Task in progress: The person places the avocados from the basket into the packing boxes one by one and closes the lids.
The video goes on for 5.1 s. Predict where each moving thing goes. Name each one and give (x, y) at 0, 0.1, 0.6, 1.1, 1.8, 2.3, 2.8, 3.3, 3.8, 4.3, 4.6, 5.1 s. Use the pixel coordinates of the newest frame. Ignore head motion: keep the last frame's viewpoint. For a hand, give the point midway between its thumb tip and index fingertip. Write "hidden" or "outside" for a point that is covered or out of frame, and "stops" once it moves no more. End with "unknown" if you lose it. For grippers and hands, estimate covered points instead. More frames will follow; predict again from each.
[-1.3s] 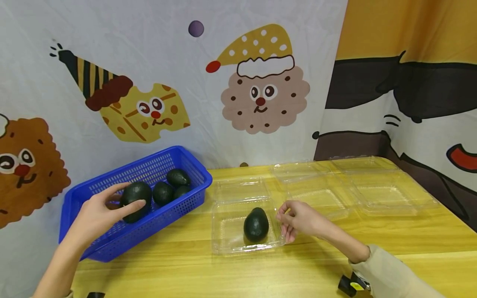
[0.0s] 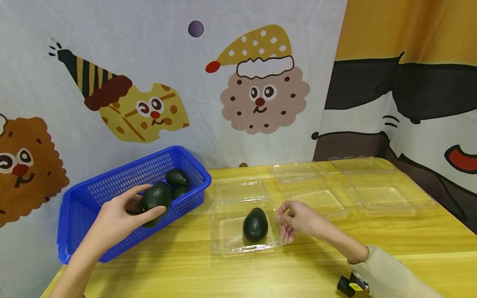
large dark green avocado: (156, 204) (157, 204) (165, 206) (173, 207) (183, 209) (196, 210) (209, 213) (220, 215) (226, 216) (233, 219) (234, 220) (238, 224)
left hand: (158, 198) (160, 198) (168, 201) (177, 201) (188, 203) (201, 204) (214, 207) (225, 210) (231, 210) (239, 216) (239, 216) (243, 222)

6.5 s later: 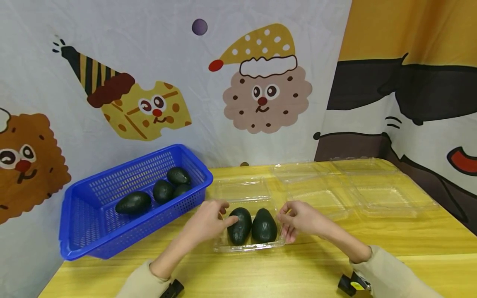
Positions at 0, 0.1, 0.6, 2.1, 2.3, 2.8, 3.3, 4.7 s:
left hand: (235, 215) (232, 211) (223, 204) (217, 201) (218, 201) (219, 203) stops
right hand: (278, 220) (278, 219) (278, 211) (274, 202) (275, 200) (278, 200) stops

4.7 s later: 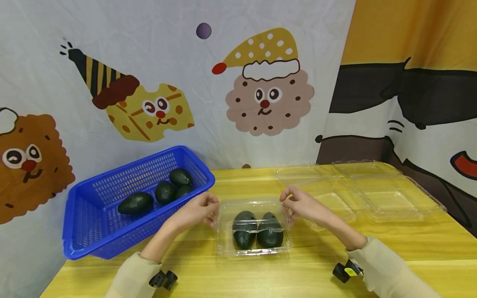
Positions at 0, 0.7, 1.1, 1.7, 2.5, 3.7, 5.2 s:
large dark green avocado: (244, 229) (244, 229) (245, 225) (244, 215) (243, 206) (244, 202) (243, 201)
pear-shaped dark green avocado: (270, 230) (270, 230) (269, 226) (267, 215) (264, 206) (265, 203) (264, 202)
clear plastic clamshell box: (254, 227) (254, 228) (254, 224) (252, 214) (250, 205) (250, 201) (250, 200)
left hand: (220, 207) (219, 227) (220, 224) (221, 213) (221, 209) (226, 218) (225, 219)
right hand: (283, 202) (286, 221) (285, 220) (281, 210) (281, 206) (277, 215) (277, 215)

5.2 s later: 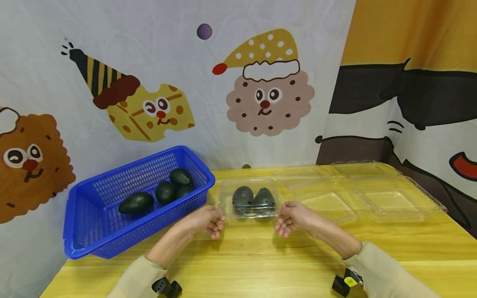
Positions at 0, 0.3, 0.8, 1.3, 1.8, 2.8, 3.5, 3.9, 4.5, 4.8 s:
large dark green avocado: (243, 201) (242, 199) (242, 192) (240, 187) (239, 182) stops
pear-shaped dark green avocado: (264, 202) (263, 200) (262, 194) (259, 188) (258, 184) stops
clear plastic clamshell box: (250, 200) (249, 199) (248, 191) (246, 186) (245, 182) stops
left hand: (225, 219) (224, 218) (224, 210) (223, 203) (224, 197) (227, 193) (235, 200) (247, 203) (258, 199) (264, 199)
right hand: (277, 215) (275, 212) (273, 204) (269, 199) (268, 193) (270, 190) (281, 183) (290, 175) (304, 173) (316, 170)

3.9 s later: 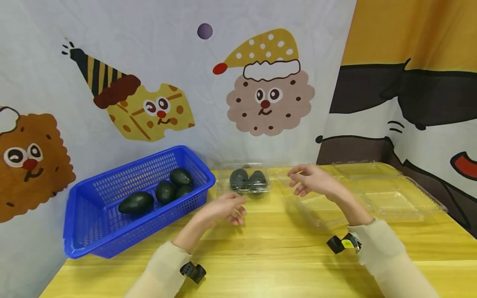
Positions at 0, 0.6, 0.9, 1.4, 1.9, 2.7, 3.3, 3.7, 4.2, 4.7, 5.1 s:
clear plastic clamshell box: (316, 198) (316, 198) (316, 198) (316, 198) (316, 198) (313, 199) (307, 201) (306, 202) (307, 205) (307, 207) (307, 210)
left hand: (247, 203) (258, 199) (264, 199) (272, 196) (285, 198) (295, 206) (289, 210) (287, 211) (286, 213) (283, 214) (281, 216)
right hand: (290, 176) (304, 173) (316, 171) (329, 171) (335, 171) (339, 186) (337, 196) (337, 198) (338, 203) (338, 206) (337, 209)

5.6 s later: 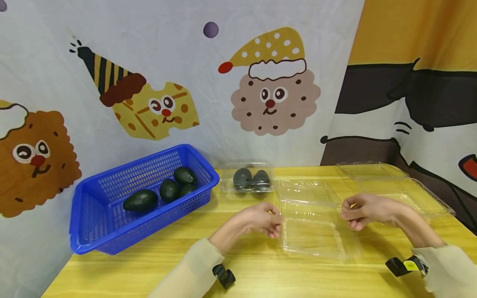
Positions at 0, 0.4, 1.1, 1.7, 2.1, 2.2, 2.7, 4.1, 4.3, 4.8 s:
clear plastic clamshell box: (312, 217) (312, 225) (310, 235) (308, 244) (301, 246) (300, 246) (289, 246) (257, 238) stops
left hand: (285, 222) (284, 230) (281, 241) (277, 253) (271, 258) (269, 258) (259, 257) (226, 249) stops
right hand: (346, 218) (349, 225) (350, 237) (349, 244) (344, 247) (342, 246) (328, 244) (292, 235) stops

